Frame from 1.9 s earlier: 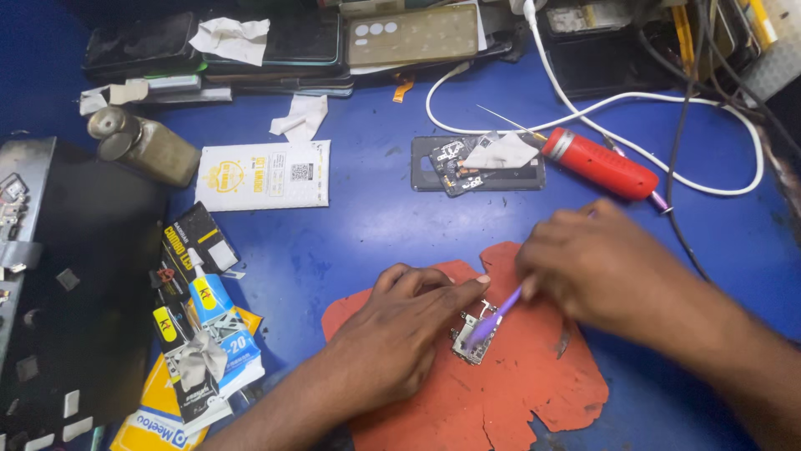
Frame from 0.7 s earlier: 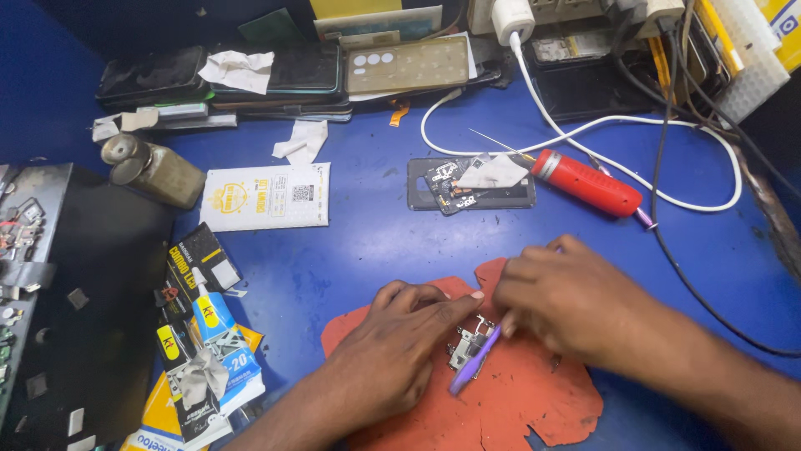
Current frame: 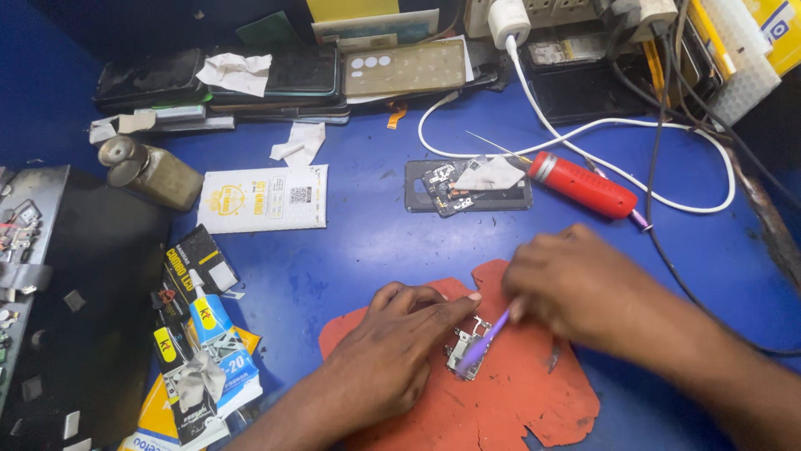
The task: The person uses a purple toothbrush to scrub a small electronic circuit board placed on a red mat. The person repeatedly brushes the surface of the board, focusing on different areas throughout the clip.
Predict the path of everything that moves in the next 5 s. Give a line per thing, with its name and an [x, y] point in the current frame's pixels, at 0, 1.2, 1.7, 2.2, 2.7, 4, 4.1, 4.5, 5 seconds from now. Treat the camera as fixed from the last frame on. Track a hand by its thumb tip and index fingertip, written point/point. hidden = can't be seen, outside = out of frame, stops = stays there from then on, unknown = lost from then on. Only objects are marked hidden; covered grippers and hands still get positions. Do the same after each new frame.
purple toothbrush: [492, 332] [478, 350] [493, 311] [478, 338] [471, 338] [472, 351] [489, 311] [486, 320] [492, 329]
left hand: [421, 351]/[469, 303] [423, 350]/[470, 299] [428, 346]/[469, 301] [431, 356]/[468, 300] [437, 353]/[473, 297] [425, 352]/[468, 296] stops
right hand: [527, 315]/[508, 304] [520, 315]/[505, 302] [512, 301]/[514, 289] [523, 315]/[504, 302] [522, 314]/[500, 301] [524, 323]/[492, 304] [519, 302]/[513, 292] [522, 306]/[506, 293] [531, 315]/[508, 304]

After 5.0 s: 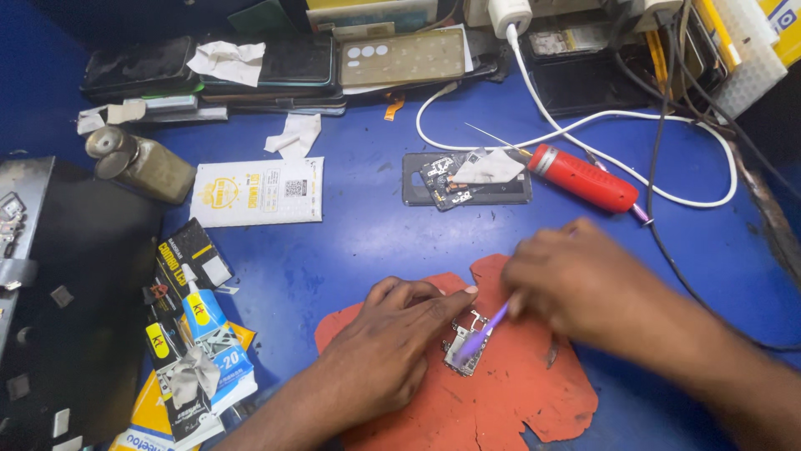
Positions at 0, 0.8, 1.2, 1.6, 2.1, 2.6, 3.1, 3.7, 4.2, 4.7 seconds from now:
purple toothbrush: [491, 324] [488, 325] [478, 349] [498, 315] [482, 342] [507, 306] [484, 348] [486, 343] [511, 301] [482, 346]
right hand: [530, 311]/[507, 300] [531, 306]/[510, 295] [529, 320]/[510, 307] [525, 301]/[515, 286] [531, 312]/[519, 303] [521, 297]/[520, 282] [523, 318]/[515, 304] [526, 313]/[522, 304] [538, 287]/[530, 277] [534, 313]/[515, 297]

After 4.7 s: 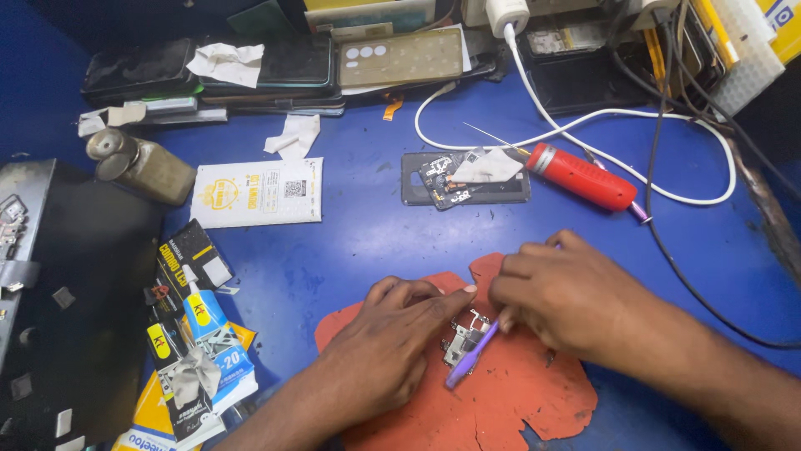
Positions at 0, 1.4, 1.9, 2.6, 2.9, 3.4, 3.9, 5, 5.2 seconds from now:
purple toothbrush: [481, 346] [495, 316] [480, 344] [479, 343] [479, 342] [486, 314] [478, 330] [473, 334] [486, 308]
right hand: [533, 313]/[513, 297] [521, 305]/[509, 290] [526, 313]/[511, 302] [528, 318]/[512, 308] [529, 313]/[515, 304] [508, 304]/[504, 287] [518, 311]/[504, 298] [531, 312]/[495, 296] [511, 300]/[509, 286]

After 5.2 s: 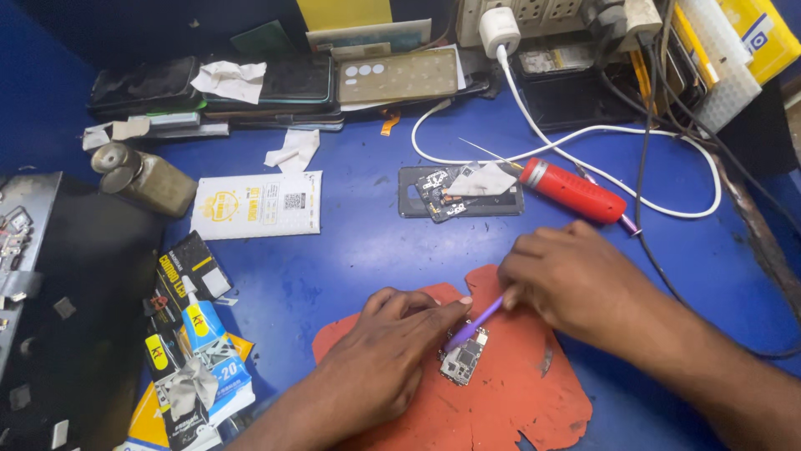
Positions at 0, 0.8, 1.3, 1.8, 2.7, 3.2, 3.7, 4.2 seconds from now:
purple toothbrush: [481, 319] [464, 359] [482, 317] [474, 346] [466, 361] [487, 320] [476, 353] [477, 324]
right hand: [506, 311]/[504, 298] [507, 323]/[486, 308] [507, 307]/[509, 293] [513, 324]/[496, 311] [509, 323]/[480, 307] [506, 309]/[505, 299] [518, 327]/[504, 320] [513, 313]/[498, 298]

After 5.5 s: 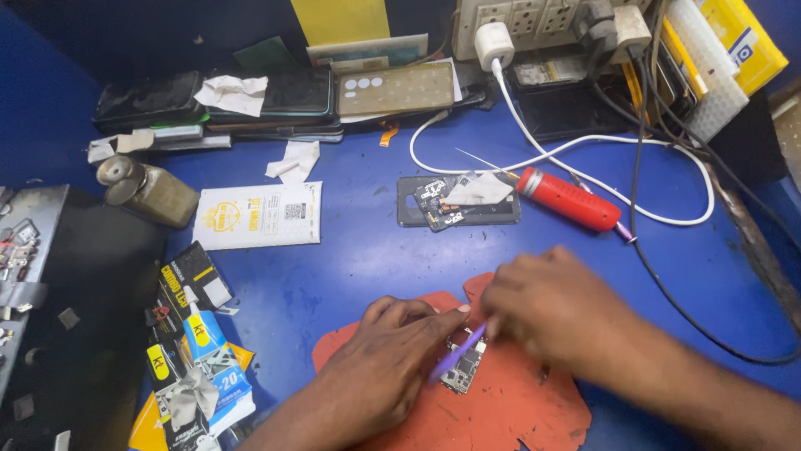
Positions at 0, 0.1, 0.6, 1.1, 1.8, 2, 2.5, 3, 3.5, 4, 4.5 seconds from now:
purple toothbrush: [466, 346] [462, 365] [474, 338] [476, 340] [475, 327] [469, 358] [467, 351] [493, 323] [472, 368] [491, 325] [479, 357]
right hand: [513, 327]/[491, 312] [511, 334]/[493, 321] [502, 327]/[491, 312] [506, 330]/[496, 317] [509, 320]/[497, 306] [517, 344]/[484, 326] [509, 326]/[490, 317] [515, 313]/[506, 299] [516, 333]/[499, 322] [511, 314]/[511, 304] [513, 328]/[501, 323]

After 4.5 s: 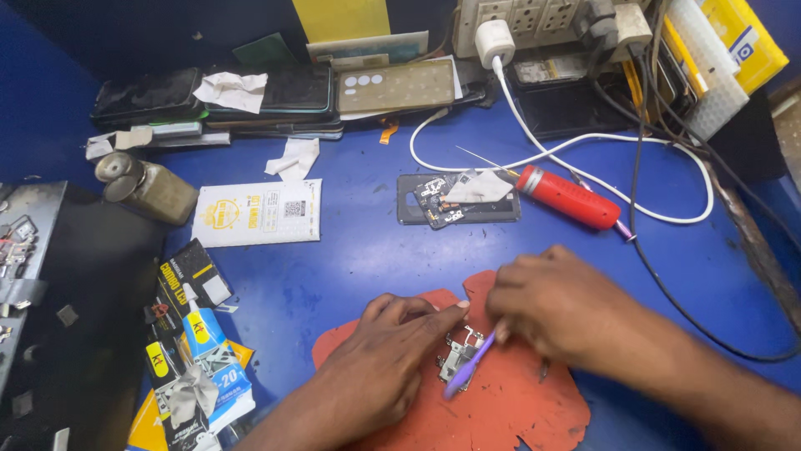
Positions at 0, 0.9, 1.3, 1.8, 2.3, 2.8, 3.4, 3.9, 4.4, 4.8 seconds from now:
purple toothbrush: [478, 355] [473, 361] [481, 346] [481, 340] [488, 333] [475, 362] [479, 343] [486, 335] [475, 355] [477, 355]

